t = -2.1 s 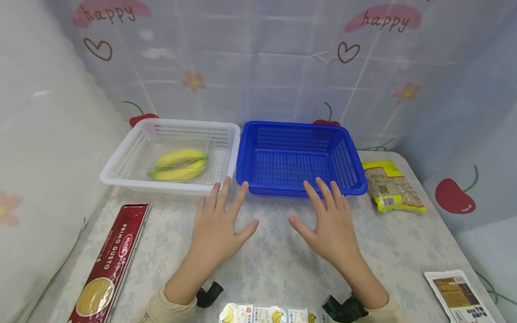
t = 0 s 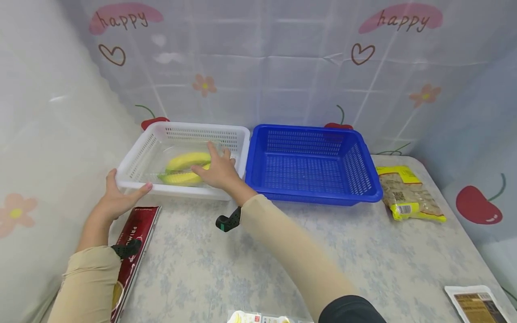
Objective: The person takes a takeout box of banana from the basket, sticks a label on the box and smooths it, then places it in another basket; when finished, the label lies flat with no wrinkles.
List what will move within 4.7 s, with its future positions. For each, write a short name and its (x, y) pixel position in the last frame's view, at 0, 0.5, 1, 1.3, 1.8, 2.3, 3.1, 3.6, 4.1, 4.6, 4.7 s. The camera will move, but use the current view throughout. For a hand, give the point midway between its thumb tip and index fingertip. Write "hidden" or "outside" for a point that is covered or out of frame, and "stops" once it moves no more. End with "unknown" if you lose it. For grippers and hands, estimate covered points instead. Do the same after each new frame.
clear plastic box of bananas: (187, 164) (186, 164) (187, 164) (187, 164) (188, 157) (193, 148) (204, 144) (207, 153) (213, 159) (215, 164) (216, 166)
left hand: (134, 175) (135, 176) (137, 174) (136, 174) (137, 175) (140, 175) (140, 174) (135, 175) (126, 163) (171, 162) (176, 165)
right hand: (203, 153) (206, 155) (207, 153) (207, 151) (210, 143) (217, 134) (235, 132) (240, 140) (247, 145) (252, 152) (253, 153)

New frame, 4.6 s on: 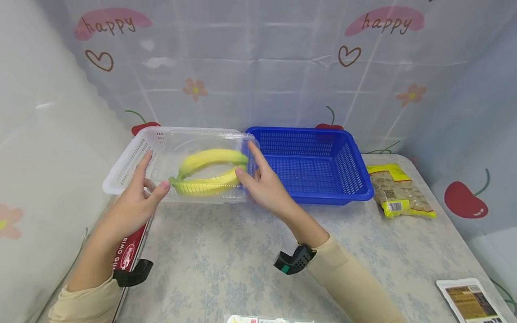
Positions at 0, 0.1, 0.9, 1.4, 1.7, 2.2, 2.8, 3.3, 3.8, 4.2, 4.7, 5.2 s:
clear plastic box of bananas: (207, 168) (207, 169) (210, 180) (216, 195) (225, 206) (242, 220) (266, 233) (283, 238) (294, 241) (300, 239) stops
left hand: (162, 167) (167, 169) (173, 177) (177, 194) (186, 209) (203, 223) (229, 233) (248, 239) (262, 240) (268, 238) (271, 236) (273, 235)
right hand: (244, 154) (245, 156) (251, 167) (258, 185) (266, 197) (282, 211) (307, 227) (324, 235) (334, 237) (339, 235) (342, 234) (344, 233)

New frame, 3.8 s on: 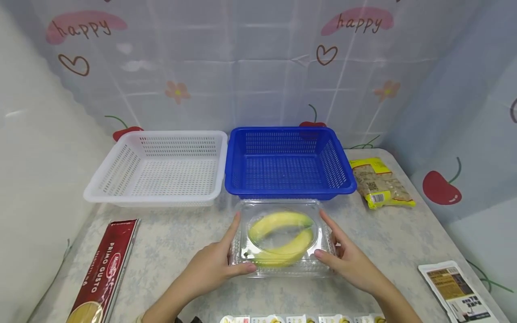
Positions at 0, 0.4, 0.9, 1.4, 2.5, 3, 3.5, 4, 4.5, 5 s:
clear plastic box of bananas: (282, 238) (287, 235) (290, 234) stops
strip of banana labels on clear backing: (303, 319) (303, 319) (303, 319) (303, 319) (303, 319) (303, 319) (303, 319) outside (310, 316) (308, 314)
left hand: (249, 239) (256, 237) (259, 234) (261, 233) (255, 234) (231, 250) (226, 305) outside (225, 312) (225, 313)
right hand: (320, 231) (325, 229) (328, 227) (330, 226) (340, 222) (327, 234) (278, 284) (251, 318) (240, 313) (236, 311)

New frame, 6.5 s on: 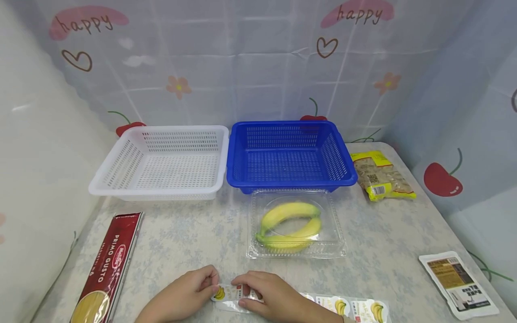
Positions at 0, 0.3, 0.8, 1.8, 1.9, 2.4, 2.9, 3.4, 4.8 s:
banana label sticker: (229, 293) (226, 290) (228, 291) (241, 275) (241, 274) (256, 252) (278, 232) (291, 213) (294, 212)
left hand: (222, 289) (221, 289) (223, 288) (231, 271) (233, 270) (247, 251) (268, 234) (285, 215) (289, 212)
right hand: (236, 295) (236, 292) (238, 287) (249, 272) (250, 270) (265, 251) (285, 229) (299, 211) (300, 209)

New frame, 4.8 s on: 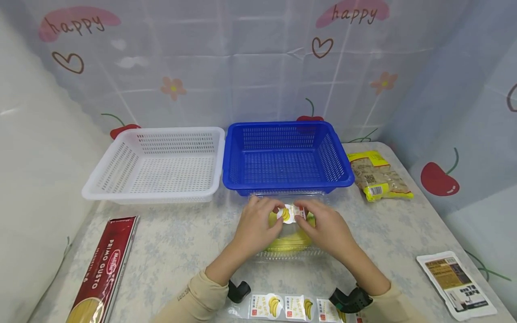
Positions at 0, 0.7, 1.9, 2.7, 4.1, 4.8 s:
left hand: (286, 214) (286, 214) (282, 219) (282, 219) (266, 224) (265, 225)
right hand: (297, 211) (295, 212) (303, 216) (303, 216) (330, 193) (343, 164)

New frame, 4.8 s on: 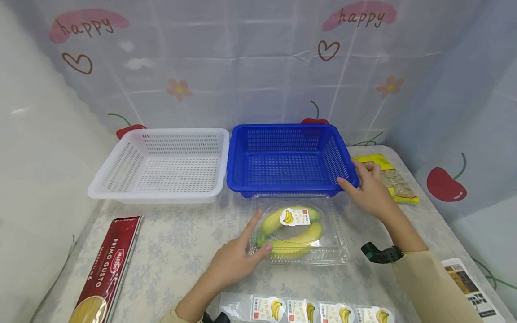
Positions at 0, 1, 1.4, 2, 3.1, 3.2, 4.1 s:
clear plastic box of bananas: (295, 230) (295, 234) (293, 238) (291, 241) (279, 225) (280, 218) (288, 153)
banana label sticker: (295, 216) (293, 221) (291, 224) (288, 228) (278, 211) (279, 204) (285, 139)
left hand: (268, 227) (263, 229) (259, 232) (255, 236) (234, 223) (234, 215) (249, 149)

